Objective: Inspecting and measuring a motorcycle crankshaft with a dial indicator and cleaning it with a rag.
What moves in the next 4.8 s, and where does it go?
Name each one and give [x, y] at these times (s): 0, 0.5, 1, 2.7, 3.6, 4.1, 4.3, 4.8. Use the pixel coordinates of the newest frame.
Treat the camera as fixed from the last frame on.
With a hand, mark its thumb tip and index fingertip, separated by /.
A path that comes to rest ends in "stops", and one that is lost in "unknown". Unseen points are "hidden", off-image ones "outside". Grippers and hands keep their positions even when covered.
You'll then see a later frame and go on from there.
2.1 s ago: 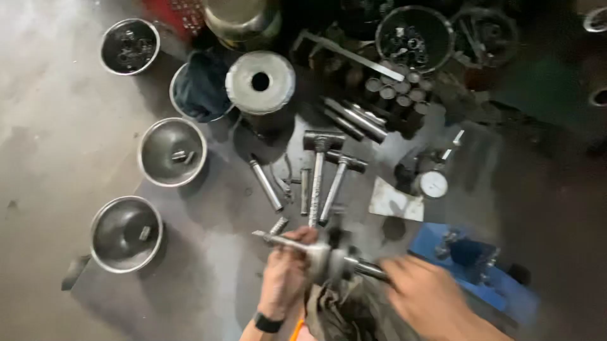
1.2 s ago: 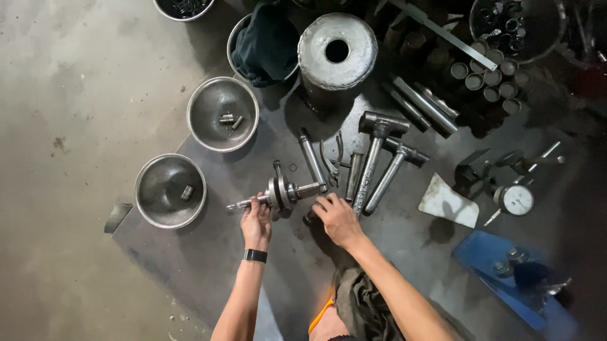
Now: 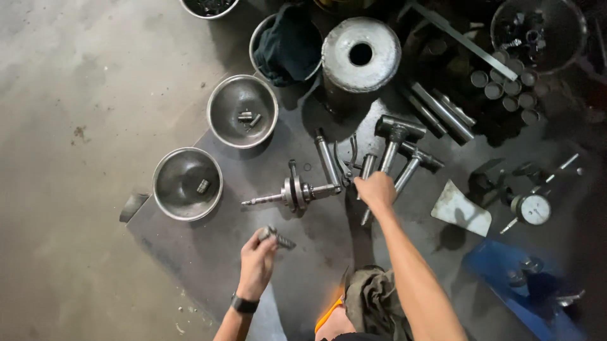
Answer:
steel motorcycle crankshaft: [296, 194] [296, 194] [296, 194] [340, 219] outside [562, 335] [552, 334] [537, 334]
thick tapered steel bolt: [277, 238] [275, 174] [286, 191] hidden [340, 244] stops
short dark steel bar: [365, 174] [353, 177] [319, 196] [371, 204] stops
left hand: [272, 239]/[273, 229] [284, 180]/[283, 168] [281, 203]/[290, 179] [274, 190]/[283, 186] [515, 308]/[522, 303] [515, 298]/[519, 294] [517, 306]/[518, 289] [541, 337]/[527, 284]
right hand: [361, 179]/[369, 185] [351, 193]/[350, 191] [321, 207]/[320, 207] [429, 266]/[428, 254] outside outside outside outside

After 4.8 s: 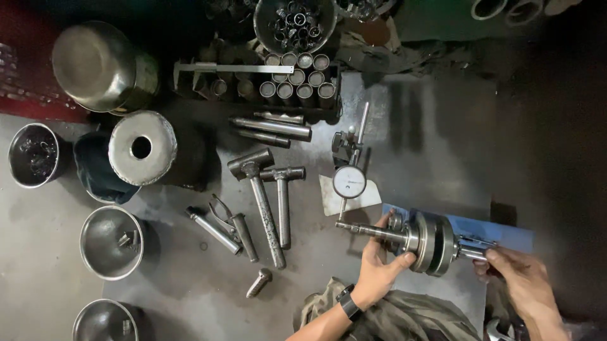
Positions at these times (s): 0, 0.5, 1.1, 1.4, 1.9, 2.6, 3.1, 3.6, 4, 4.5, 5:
left hand: [413, 258]/[391, 214] [415, 258]/[393, 215] [415, 259]/[395, 215] [414, 258]/[394, 214] [397, 256]/[382, 216] [359, 231]/[353, 198] [414, 260]/[394, 217] stops
right hand: [490, 254]/[482, 256] [488, 267]/[488, 252] [492, 265]/[489, 253] [498, 261]/[492, 253] [484, 272]/[490, 250] [493, 258]/[484, 255] [505, 255]/[489, 245] [493, 268]/[490, 258] [508, 255]/[490, 249] [493, 269]/[491, 256] [511, 254]/[490, 259]

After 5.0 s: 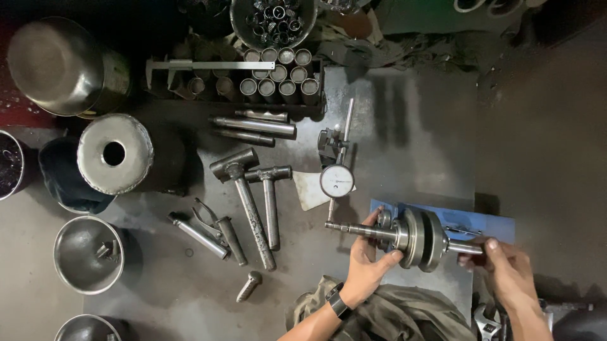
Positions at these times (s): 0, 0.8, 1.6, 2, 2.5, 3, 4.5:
left hand: [401, 254]/[379, 210] [400, 254]/[380, 210] [399, 253]/[379, 211] [398, 254]/[379, 211] [399, 255]/[379, 211] [352, 263]/[346, 234] [373, 241]/[376, 240]
right hand: [490, 239]/[471, 245] [491, 238]/[468, 234] [482, 244]/[468, 236] [471, 254]/[467, 245] [481, 241]/[484, 220] [426, 239]/[432, 214] [455, 255]/[454, 237]

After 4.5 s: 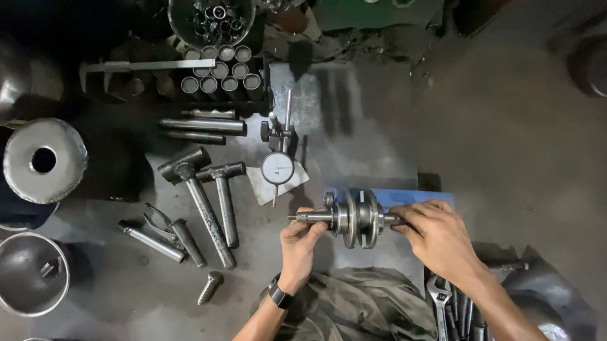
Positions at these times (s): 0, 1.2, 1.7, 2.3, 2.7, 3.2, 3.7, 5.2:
left hand: [324, 225]/[328, 223] [342, 224]/[324, 191] [342, 226]/[324, 193] [342, 227]/[325, 193] [341, 226]/[325, 193] [341, 227]/[324, 194] [340, 228]/[324, 194] [323, 230]/[311, 197]
right hand: [397, 227]/[395, 211] [430, 213]/[424, 224] [424, 229]/[423, 216] [424, 226]/[423, 216] [427, 215]/[421, 222] [424, 227]/[421, 206] [423, 226]/[421, 214] [358, 220]/[358, 207]

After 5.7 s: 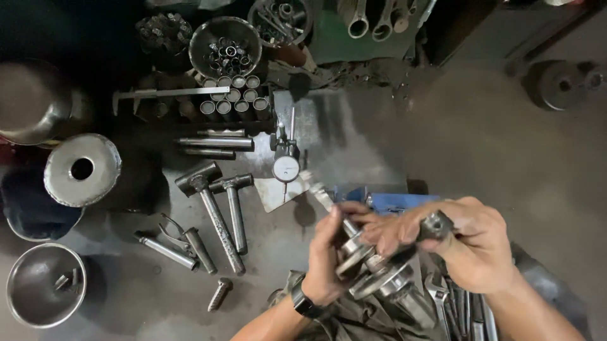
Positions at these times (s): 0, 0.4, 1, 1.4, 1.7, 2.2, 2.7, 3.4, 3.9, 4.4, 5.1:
steel motorcycle crankshaft: [375, 263] [365, 223] [357, 215] [360, 213] [361, 217] stops
left hand: [330, 209]/[363, 210] [314, 216]/[326, 203] [326, 222]/[328, 216] [327, 220]/[328, 213] [342, 230]/[318, 199] [344, 227]/[324, 199] stops
right hand: [421, 247]/[412, 241] [399, 244]/[395, 223] [389, 222]/[386, 208] [392, 221]/[389, 204] [413, 216]/[407, 226] [408, 229]/[407, 219] [409, 223]/[405, 222] [415, 218]/[407, 218] [418, 213]/[406, 218] [412, 218]/[407, 226] [413, 219]/[404, 218]

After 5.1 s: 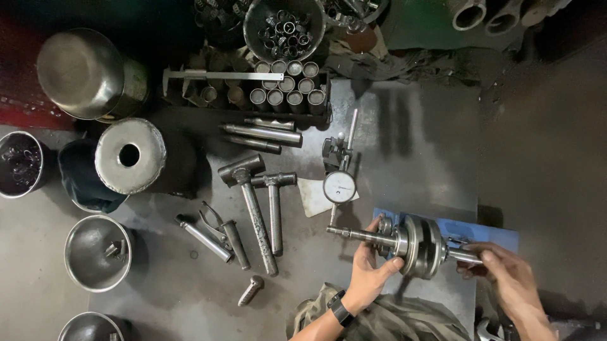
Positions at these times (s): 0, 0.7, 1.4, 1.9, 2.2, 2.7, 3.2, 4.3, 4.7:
steel motorcycle crankshaft: [420, 246] [420, 247] [420, 246] [420, 246] [419, 247] [420, 247] [422, 249] outside outside
left hand: [400, 260]/[380, 219] [401, 261]/[380, 218] [400, 261]/[380, 218] [400, 261]/[380, 219] [400, 260]/[380, 218] [401, 260]/[380, 219] [403, 263]/[381, 221] outside outside
right hand: [483, 254]/[470, 250] [474, 263]/[471, 253] [472, 264]/[469, 251] [473, 263]/[470, 251] [480, 251]/[466, 252] [467, 261]/[465, 251] [470, 265]/[469, 250] outside/[524, 317] outside

